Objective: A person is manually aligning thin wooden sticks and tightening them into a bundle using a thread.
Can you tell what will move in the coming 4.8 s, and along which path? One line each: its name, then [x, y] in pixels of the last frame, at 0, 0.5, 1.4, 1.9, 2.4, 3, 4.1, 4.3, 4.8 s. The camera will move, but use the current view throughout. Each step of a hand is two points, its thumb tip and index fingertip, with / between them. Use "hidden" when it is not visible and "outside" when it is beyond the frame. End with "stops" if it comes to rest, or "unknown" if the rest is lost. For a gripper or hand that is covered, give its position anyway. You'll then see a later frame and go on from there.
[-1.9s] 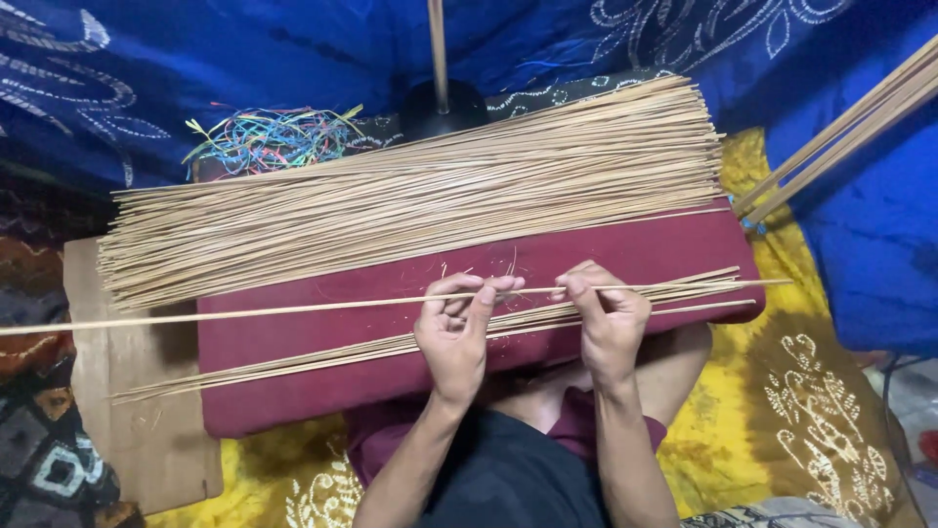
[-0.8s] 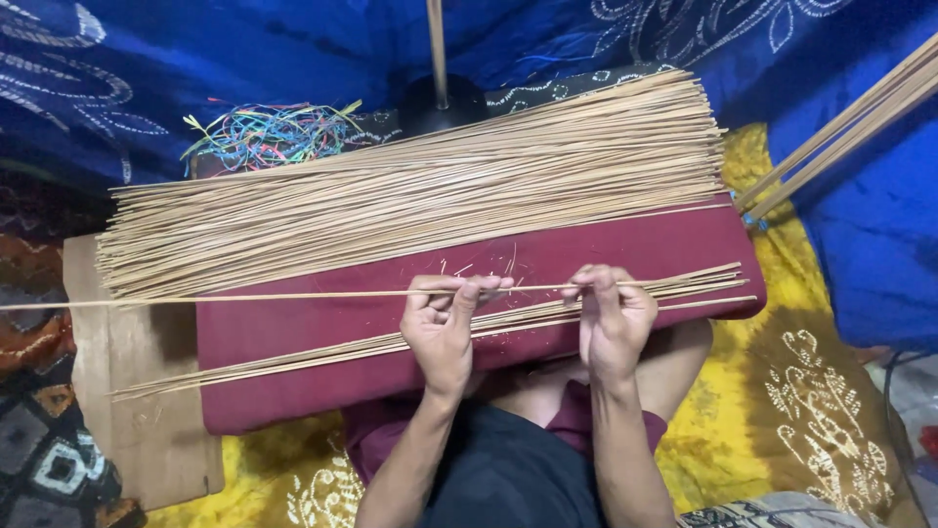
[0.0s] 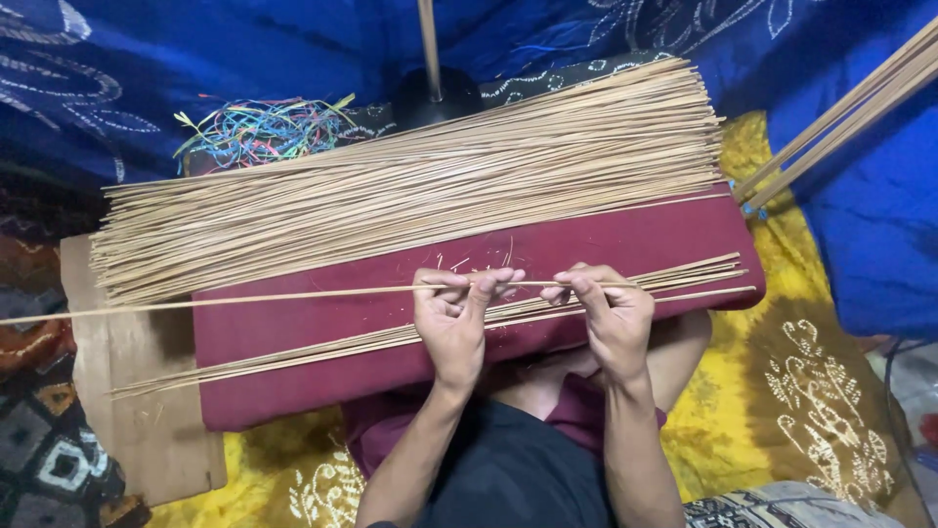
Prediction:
thin wooden stick: [293, 295] [295, 321] [289, 314] [287, 308] [298, 311] [293, 321] [291, 310] stops
left hand: [486, 274]/[464, 278] [491, 280]/[467, 288] [467, 271]/[454, 279] [460, 268]/[446, 273] [469, 274]/[459, 277] [428, 271]/[460, 268] [418, 271]/[449, 268] [416, 270]/[448, 268] [434, 266]/[463, 264]
right hand: [572, 277]/[553, 283] [566, 277]/[544, 283] [537, 267]/[523, 277] [516, 299]/[508, 312] [522, 296]/[516, 309] [564, 280]/[552, 250] [540, 302]/[539, 322] [541, 312]/[545, 328] [530, 336]/[533, 350]

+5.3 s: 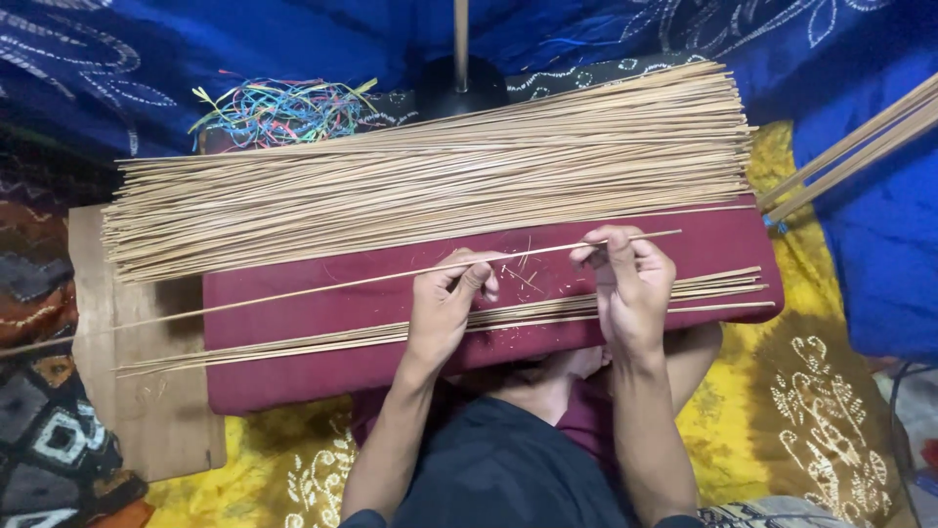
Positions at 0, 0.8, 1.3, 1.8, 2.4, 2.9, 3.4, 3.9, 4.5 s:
thin wooden stick: [315, 289] [359, 243] [366, 255] [368, 256] [425, 219] [423, 223] [335, 249] [299, 269] [290, 266]
left hand: [490, 260]/[505, 259] [496, 281]/[476, 216] [511, 254]/[516, 248] [510, 261]/[514, 265] [429, 248]/[431, 251] [434, 259]/[406, 210] [445, 245]/[450, 237] [505, 259]/[504, 252] [488, 253]/[484, 251]
right hand: [620, 233]/[593, 240] [701, 221]/[670, 223] [621, 243]/[602, 246] [630, 244]/[611, 247] [741, 231]/[713, 232] [726, 226]/[707, 227] [629, 245]/[617, 241] [592, 255]/[574, 261] [590, 275]/[563, 261]

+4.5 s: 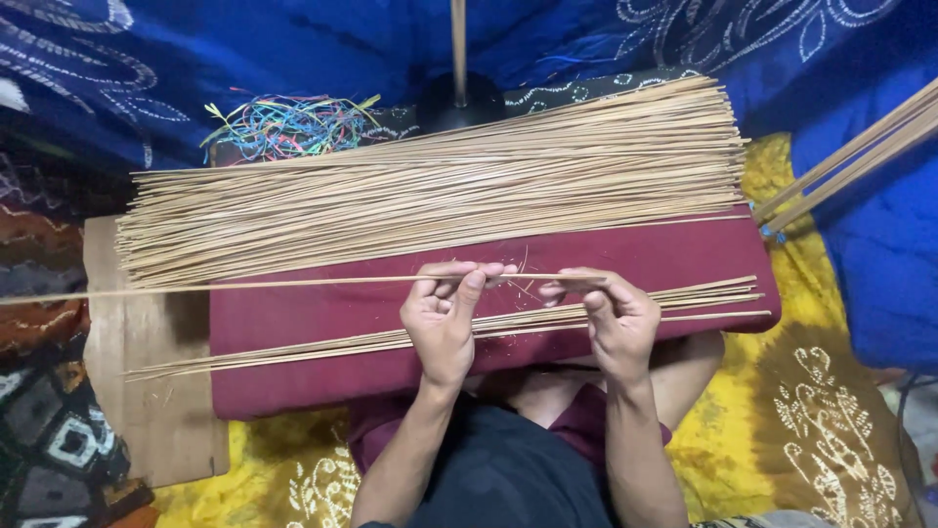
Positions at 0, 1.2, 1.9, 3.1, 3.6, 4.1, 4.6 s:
thin wooden stick: [286, 283] [256, 270] [254, 281] [241, 311] [257, 306] [264, 327] [293, 335]
left hand: [481, 269]/[478, 267] [480, 270]/[478, 266] [519, 276]/[523, 275] [498, 262]/[502, 262] [473, 277]/[476, 277] [494, 300]/[469, 301] [409, 299]/[432, 293]
right hand: [582, 290]/[556, 276] [575, 257]/[567, 301] [552, 278]/[550, 292] [510, 254]/[512, 257] [543, 281]/[536, 278] [532, 300]/[528, 297] [612, 274]/[601, 288]

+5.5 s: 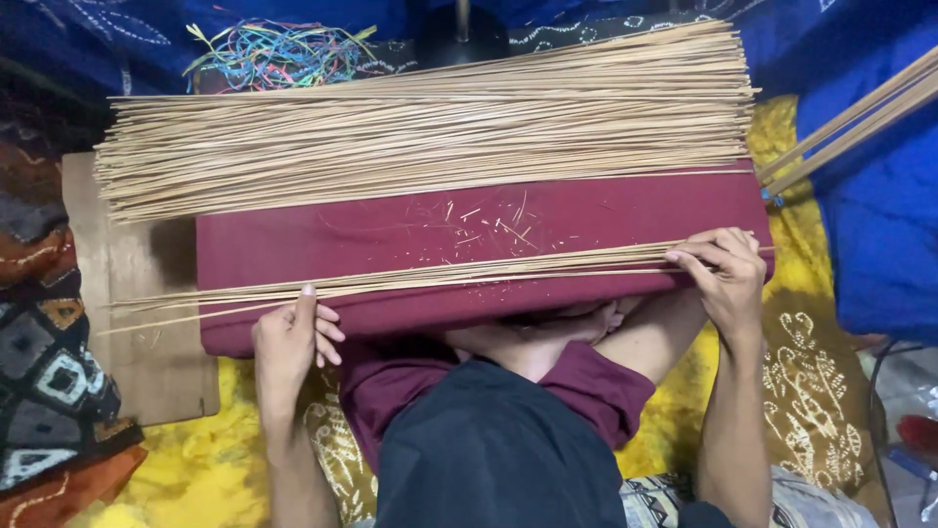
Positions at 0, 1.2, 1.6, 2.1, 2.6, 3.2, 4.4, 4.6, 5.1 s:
left hand: [306, 290]/[332, 321] [391, 291]/[388, 277] [385, 289]/[386, 286] [383, 280]/[384, 276] [385, 279]/[381, 277] [381, 280]/[381, 277] [377, 272]/[379, 270] stops
right hand: [672, 253]/[671, 255] [641, 255]/[638, 254] [636, 277]/[632, 261] [637, 258]/[632, 251] [636, 258]/[630, 251] [635, 255]/[630, 248] [633, 249]/[628, 240] stops

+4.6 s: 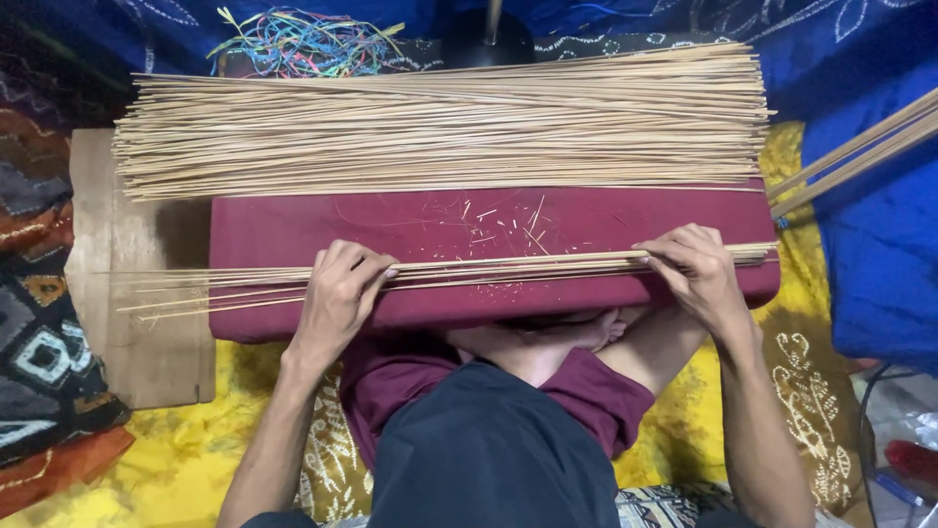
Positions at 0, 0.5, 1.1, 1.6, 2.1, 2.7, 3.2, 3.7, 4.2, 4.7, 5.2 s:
thin wooden stick: hidden hidden hidden hidden hidden hidden [488, 182] [500, 201] [645, 218] [675, 255] [685, 240]
left hand: [389, 269]/[391, 266] [388, 269]/[392, 267] [393, 275]/[396, 272] [389, 274]/[393, 270] [388, 273]/[394, 269] [400, 231]/[400, 213] [395, 216]/[391, 202] [300, 195]/[337, 199] [344, 216]/[382, 215] [417, 223]/[442, 211] [438, 232]/[448, 224]
right hand: [643, 257]/[639, 250] [640, 258]/[637, 251] [640, 261]/[638, 252] [641, 257]/[639, 249] [640, 257]/[636, 251] [597, 191]/[599, 175] [618, 164]/[616, 161] [667, 182]/[701, 187] [601, 199]/[591, 206] [580, 218]/[563, 220] [563, 225]/[539, 231]

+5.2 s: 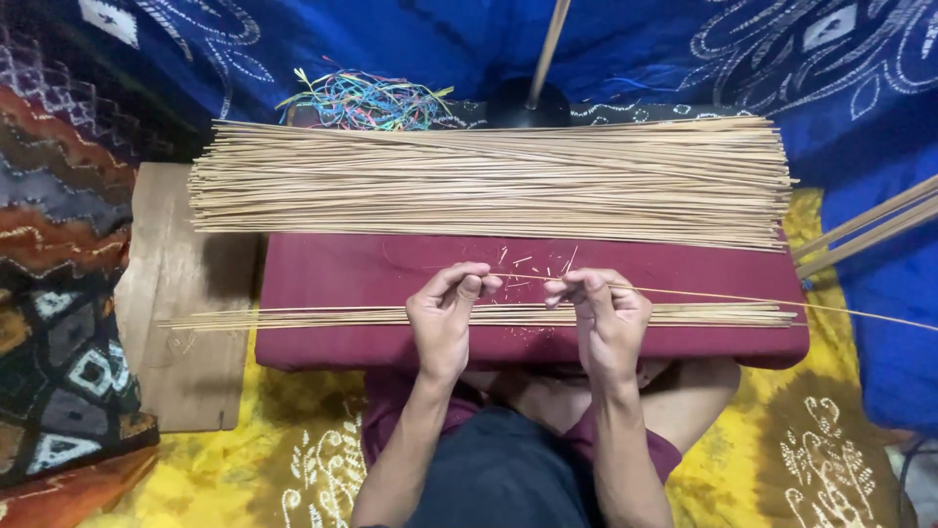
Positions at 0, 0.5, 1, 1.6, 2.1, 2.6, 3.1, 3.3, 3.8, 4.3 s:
thin wooden stick: [711, 295] [729, 313] [726, 308] [721, 308] [721, 310] [718, 319] [717, 321] [710, 313] [710, 317] [710, 308]
left hand: [478, 273]/[487, 266] [500, 280]/[510, 272] [515, 297]/[522, 267] [514, 294]/[537, 296] [524, 283]/[530, 272] [518, 280]/[530, 287] [527, 277]/[543, 282] [534, 281]/[547, 286] [536, 281]/[549, 286] [540, 287]/[549, 291]
right hand: [594, 274]/[571, 278] [613, 268]/[587, 271] [610, 279]/[584, 283] [624, 288]/[598, 292] [613, 284]/[588, 289] [599, 290]/[579, 291] [582, 291]/[571, 289] [584, 289]/[583, 288] [568, 295]/[570, 289] [561, 294]/[555, 300]

